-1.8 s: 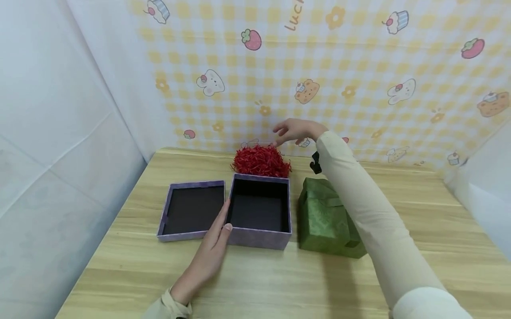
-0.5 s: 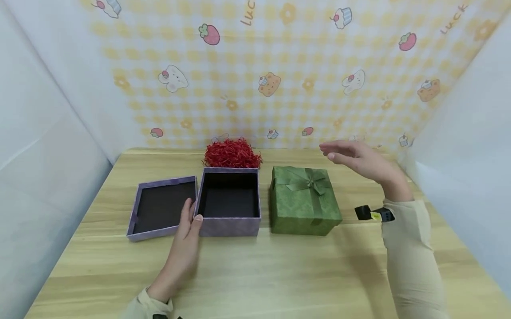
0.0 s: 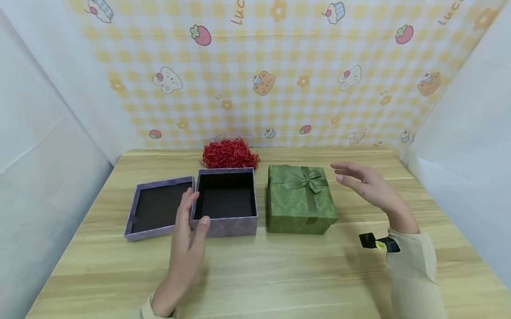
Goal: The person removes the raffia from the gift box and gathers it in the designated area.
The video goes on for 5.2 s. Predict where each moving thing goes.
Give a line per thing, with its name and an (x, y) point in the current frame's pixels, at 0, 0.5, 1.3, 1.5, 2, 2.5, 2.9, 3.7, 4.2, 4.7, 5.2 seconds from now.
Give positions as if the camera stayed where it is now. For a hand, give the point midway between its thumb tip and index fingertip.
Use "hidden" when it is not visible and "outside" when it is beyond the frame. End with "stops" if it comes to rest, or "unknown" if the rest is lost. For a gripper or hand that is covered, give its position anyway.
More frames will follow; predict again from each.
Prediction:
left hand: (197, 204) (257, 215) (289, 204) (290, 206) (296, 206) (290, 203) (284, 202) stops
right hand: (332, 171) (329, 183) (323, 195) (323, 197) (326, 196) (331, 199) (325, 206) stops

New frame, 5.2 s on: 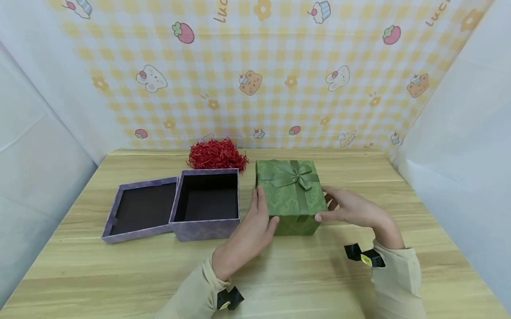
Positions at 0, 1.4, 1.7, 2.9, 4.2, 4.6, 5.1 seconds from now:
green gift box lid with bow: (290, 187) (294, 184) (299, 163) (296, 166) (351, 159) (356, 159) (365, 163)
left hand: (267, 201) (265, 194) (261, 182) (239, 169) (257, 180) (267, 190) (272, 203)
right hand: (310, 206) (324, 193) (327, 181) (337, 163) (390, 153) (394, 154) (399, 157)

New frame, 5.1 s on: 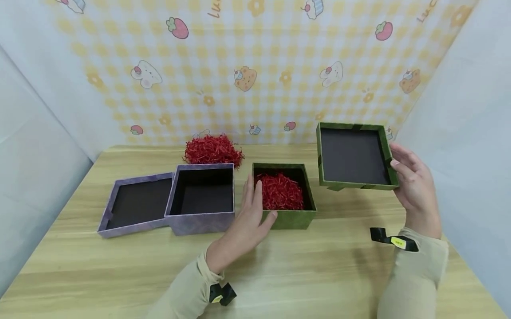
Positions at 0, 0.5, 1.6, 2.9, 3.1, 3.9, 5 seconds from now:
green gift box lid with bow: (356, 156) (353, 161) (345, 169) (340, 178) (339, 180) (338, 188) (336, 195)
right hand: (389, 151) (386, 153) (376, 159) (366, 170) (365, 171) (362, 178) (362, 185)

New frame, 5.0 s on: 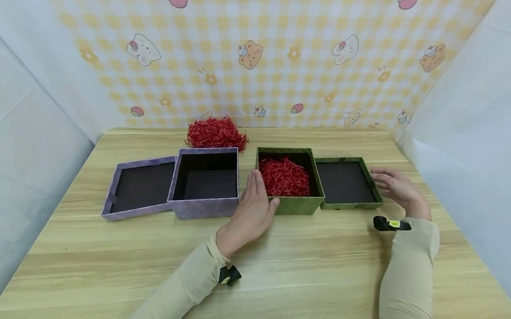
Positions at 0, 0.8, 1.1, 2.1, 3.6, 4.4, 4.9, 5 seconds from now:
right hand: (372, 171) (369, 172) (369, 175) (386, 162) (279, 157) (272, 164) stops

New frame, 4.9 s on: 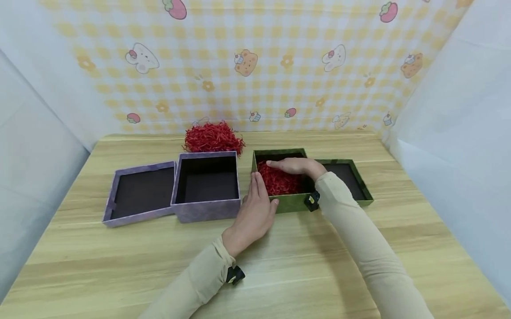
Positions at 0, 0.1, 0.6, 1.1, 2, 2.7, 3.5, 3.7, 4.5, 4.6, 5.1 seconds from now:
bunch of red raffia: (279, 181) (279, 181) (279, 181) (279, 181) (279, 181) (277, 185) (276, 187) (277, 186) (286, 179) (287, 179) (289, 170)
right hand: (267, 164) (266, 164) (260, 166) (258, 171) (268, 177) (261, 184) (260, 194) (261, 195) (270, 182) (272, 180) (275, 158)

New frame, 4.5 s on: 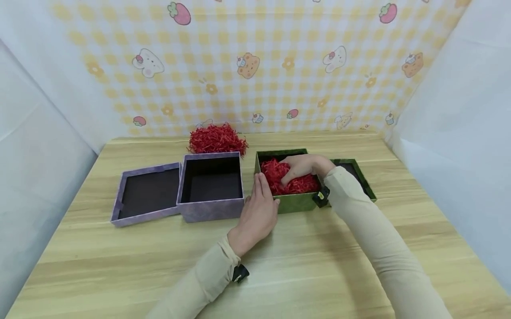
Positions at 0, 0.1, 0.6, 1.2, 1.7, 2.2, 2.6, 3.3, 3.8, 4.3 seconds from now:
bunch of red raffia: (289, 178) (290, 177) (291, 169) (297, 144) (299, 137) (300, 125) (297, 118) (283, 133) (280, 139) (274, 139)
right hand: (273, 182) (275, 179) (278, 158) (284, 140) (288, 133) (289, 120) (287, 108) (272, 127) (269, 133) (266, 134)

